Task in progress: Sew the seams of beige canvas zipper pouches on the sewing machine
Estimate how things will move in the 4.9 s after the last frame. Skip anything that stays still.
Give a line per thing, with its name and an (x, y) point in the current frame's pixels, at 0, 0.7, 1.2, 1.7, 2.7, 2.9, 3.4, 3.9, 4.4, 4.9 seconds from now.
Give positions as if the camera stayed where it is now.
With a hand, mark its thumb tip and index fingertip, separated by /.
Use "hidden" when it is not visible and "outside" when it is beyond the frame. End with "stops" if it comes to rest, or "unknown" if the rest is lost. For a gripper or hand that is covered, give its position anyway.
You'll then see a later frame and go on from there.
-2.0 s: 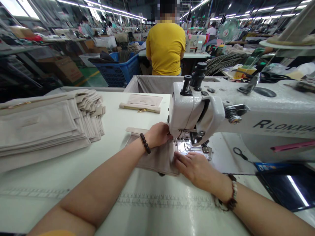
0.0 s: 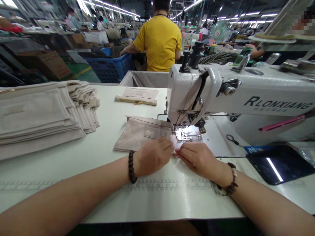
beige canvas zipper pouch: (146, 136) (147, 136) (147, 136) (147, 136) (147, 121) (148, 119) (147, 119) (145, 167) (156, 177) (163, 176)
left hand: (173, 154)/(173, 151) (171, 157)/(171, 158) (172, 158)/(170, 159) (173, 158)/(173, 158) (171, 141)/(173, 141) (171, 138)/(173, 139) (171, 135)/(172, 135) (169, 146)/(171, 139) (174, 164)/(176, 147) (178, 183)/(178, 155)
right hand: (178, 155)/(179, 159) (180, 158)/(178, 159) (179, 159)/(181, 162) (177, 159)/(180, 165) (177, 149)/(180, 155) (178, 149)/(180, 155) (177, 149)/(179, 154) (181, 148)/(179, 149) (184, 149)/(177, 148) (186, 154)/(180, 152)

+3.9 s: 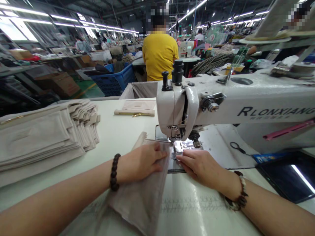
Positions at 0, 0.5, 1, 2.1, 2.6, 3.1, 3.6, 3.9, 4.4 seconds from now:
beige canvas zipper pouch: (142, 187) (155, 196) (162, 195) (156, 195) (154, 192) (154, 195) (153, 198) (152, 200) (151, 200)
left hand: (167, 161)/(169, 152) (174, 181)/(175, 160) (179, 204)/(177, 170) outside/(179, 226) outside/(185, 235) outside/(184, 233) outside/(184, 235) outside outside
right hand: (179, 162)/(179, 162) (184, 162)/(176, 160) (187, 168)/(180, 165) outside outside outside outside outside outside

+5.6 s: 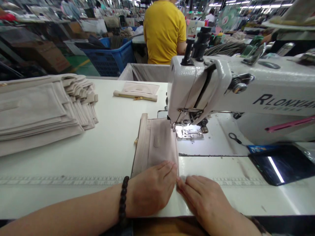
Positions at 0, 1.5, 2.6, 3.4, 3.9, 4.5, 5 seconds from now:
beige canvas zipper pouch: (156, 147) (155, 114) (156, 109) (147, 151) (148, 145) (149, 134) (147, 127)
left hand: (173, 186)/(178, 176) (168, 136)/(172, 135) (161, 133)/(156, 127) (173, 163)/(181, 158) (173, 160)/(177, 156) (173, 143)/(175, 142) (172, 132)/(176, 133)
right hand: (184, 190)/(177, 189) (175, 147)/(174, 141) (176, 147)/(176, 143) (187, 166)/(182, 166) (185, 162)/(183, 165) (184, 144)/(182, 148) (181, 137)/(180, 134)

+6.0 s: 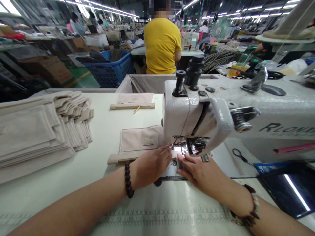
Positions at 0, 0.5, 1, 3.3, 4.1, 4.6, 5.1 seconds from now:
beige canvas zipper pouch: (146, 145) (146, 143) (146, 143) (136, 100) stops
beige canvas zipper pouch: (17, 128) (17, 128) (17, 128) hidden outside outside outside
right hand: (179, 168)/(178, 158) (178, 164)/(177, 154) (179, 167)/(178, 160) (138, 216)/(128, 189) unknown

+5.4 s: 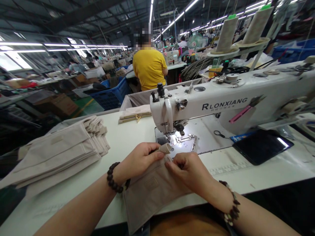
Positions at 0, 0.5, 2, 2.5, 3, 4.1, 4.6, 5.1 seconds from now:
beige canvas zipper pouch: (155, 187) (154, 186) (150, 177) (150, 177) (148, 173) (152, 151) (155, 156) (155, 156)
left hand: (165, 153)/(165, 159) (163, 154)/(163, 158) (168, 155)/(167, 156) (169, 155)/(168, 156) (165, 148)/(166, 151) (164, 135)/(164, 134) stops

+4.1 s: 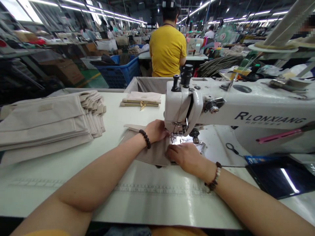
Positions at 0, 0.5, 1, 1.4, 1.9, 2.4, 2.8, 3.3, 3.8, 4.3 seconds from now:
beige canvas zipper pouch: (150, 147) (153, 154) (153, 153) (153, 151) (151, 152) (151, 146) (150, 144) (146, 142) stops
metal swing-away seam guide: (202, 149) (202, 149) (202, 149) (202, 149) (202, 149) (202, 149) (197, 158) (188, 141) stops
left hand: (168, 132)/(168, 131) (167, 133)/(169, 133) (168, 133)/(168, 133) (167, 132)/(167, 133) (168, 134)/(168, 134) (166, 129)/(168, 130) (166, 142)/(169, 137) (168, 154)/(171, 152) (170, 153)/(173, 153) (171, 159)/(176, 154)
right hand: (172, 154)/(172, 156) (175, 160)/(176, 161) (174, 161)/(175, 163) (174, 157)/(174, 160) (174, 160)/(172, 162) (176, 152)/(173, 152) (198, 163)/(191, 156) (178, 149)/(180, 147) (174, 161)/(174, 162) (175, 166)/(176, 170)

